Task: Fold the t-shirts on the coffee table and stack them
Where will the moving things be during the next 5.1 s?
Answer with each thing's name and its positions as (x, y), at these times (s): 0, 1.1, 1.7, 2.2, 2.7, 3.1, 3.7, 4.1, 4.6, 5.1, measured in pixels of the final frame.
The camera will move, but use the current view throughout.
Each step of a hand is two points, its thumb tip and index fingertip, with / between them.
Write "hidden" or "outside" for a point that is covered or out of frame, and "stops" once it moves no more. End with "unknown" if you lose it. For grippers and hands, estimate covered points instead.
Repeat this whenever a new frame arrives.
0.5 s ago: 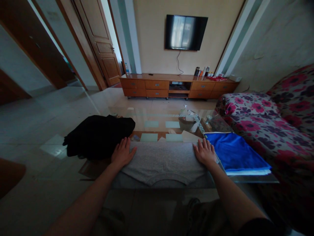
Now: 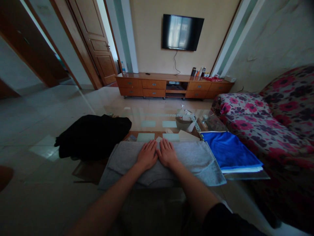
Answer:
gray t-shirt: (163, 164) (162, 163) (163, 157) (161, 156) (161, 156) (161, 156) (159, 156) (165, 158) (172, 151) (173, 151)
left hand: (157, 152)/(157, 142) (148, 164)/(149, 152) (157, 164)/(157, 151) (139, 156)/(136, 145) (131, 151)/(124, 143) (125, 151)/(117, 148) (123, 150)/(118, 148) (148, 150)/(146, 140) (176, 178)/(174, 175) (172, 171)/(174, 160)
right hand: (157, 149)/(161, 140) (176, 159)/(182, 147) (170, 156)/(174, 145) (188, 150)/(192, 142) (190, 150)/(195, 142) (190, 149)/(195, 142) (189, 148)/(192, 142) (165, 150)/(163, 149) (164, 151)/(165, 149) (175, 141)/(172, 142)

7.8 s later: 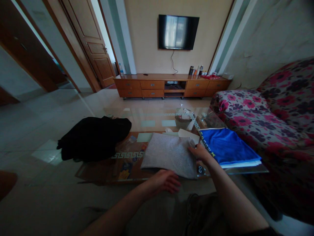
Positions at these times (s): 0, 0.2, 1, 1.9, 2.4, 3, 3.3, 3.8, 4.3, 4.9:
gray t-shirt: hidden hidden (162, 148) (161, 159) (161, 159) (157, 165) (159, 164) (161, 167) (161, 168) (164, 128)
left hand: (175, 172)/(178, 177) (181, 185)/(184, 179) (162, 148)/(163, 141) (149, 141)/(148, 131) (152, 142)/(150, 132) (154, 148)/(155, 137) (152, 147)/(153, 135) (155, 154)/(156, 145) (150, 164)/(152, 153) (138, 132)/(139, 124)

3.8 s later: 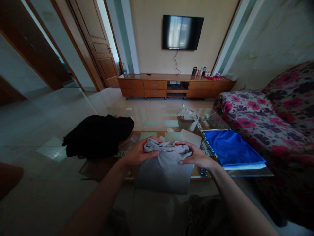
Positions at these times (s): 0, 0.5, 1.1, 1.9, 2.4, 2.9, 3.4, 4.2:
gray t-shirt: (164, 167) (164, 168) (169, 127) (164, 147) (164, 147) (166, 152) (170, 151) (173, 151)
left hand: (159, 153)/(159, 144) (154, 162)/(156, 152) (142, 131)/(144, 123) (168, 167)/(168, 153) (169, 174)/(169, 158) (159, 163)/(159, 153) (179, 189)/(182, 173) (156, 221)/(153, 218)
right hand: (182, 164)/(178, 144) (184, 164)/(184, 149) (193, 130)/(196, 125) (169, 156)/(167, 146) (168, 163)/(168, 151) (179, 159)/(188, 159) (187, 145)/(186, 144) (186, 140)/(188, 138)

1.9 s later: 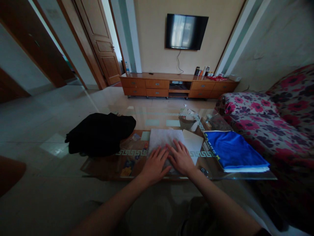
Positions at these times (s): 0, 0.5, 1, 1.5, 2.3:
gray t-shirt: (166, 146) (166, 146) (168, 151) (172, 151) (175, 151)
left hand: (169, 167)/(170, 153) (170, 174)/(171, 158) (160, 163)/(161, 153) (180, 190)/(183, 173) (157, 221)/(153, 218)
right hand: (170, 155)/(169, 146) (169, 163)/(170, 150) (181, 159)/(190, 159) (190, 146)/(188, 144) (188, 140)/(190, 138)

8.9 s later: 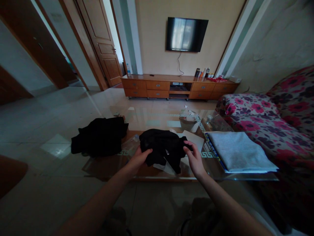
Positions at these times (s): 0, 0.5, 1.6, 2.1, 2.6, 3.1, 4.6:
black t-shirt with patterned chest panel: (163, 147) (163, 148) (161, 167) (160, 169) (159, 163) (158, 167) (180, 228)
left hand: (152, 148)/(149, 144) (150, 147)/(139, 134) (158, 155)/(162, 139) (160, 156)/(163, 156) (140, 141)/(141, 137) (143, 151)/(148, 146) (2, 88)/(32, 95)
right hand: (186, 147)/(185, 142) (178, 156)/(179, 141) (172, 158)/(170, 158) (173, 161)/(168, 155) (190, 152)/(185, 144) (184, 157)/(181, 154) outside

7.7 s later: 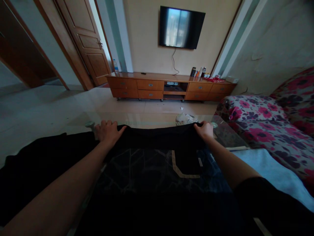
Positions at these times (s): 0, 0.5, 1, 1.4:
left hand: (125, 127)/(117, 126) (144, 135)/(145, 130) (142, 158)/(141, 146) (135, 188)/(135, 167)
right hand: (195, 125)/(201, 125) (181, 132)/(181, 128) (177, 150)/(180, 140) (184, 179)/(187, 162)

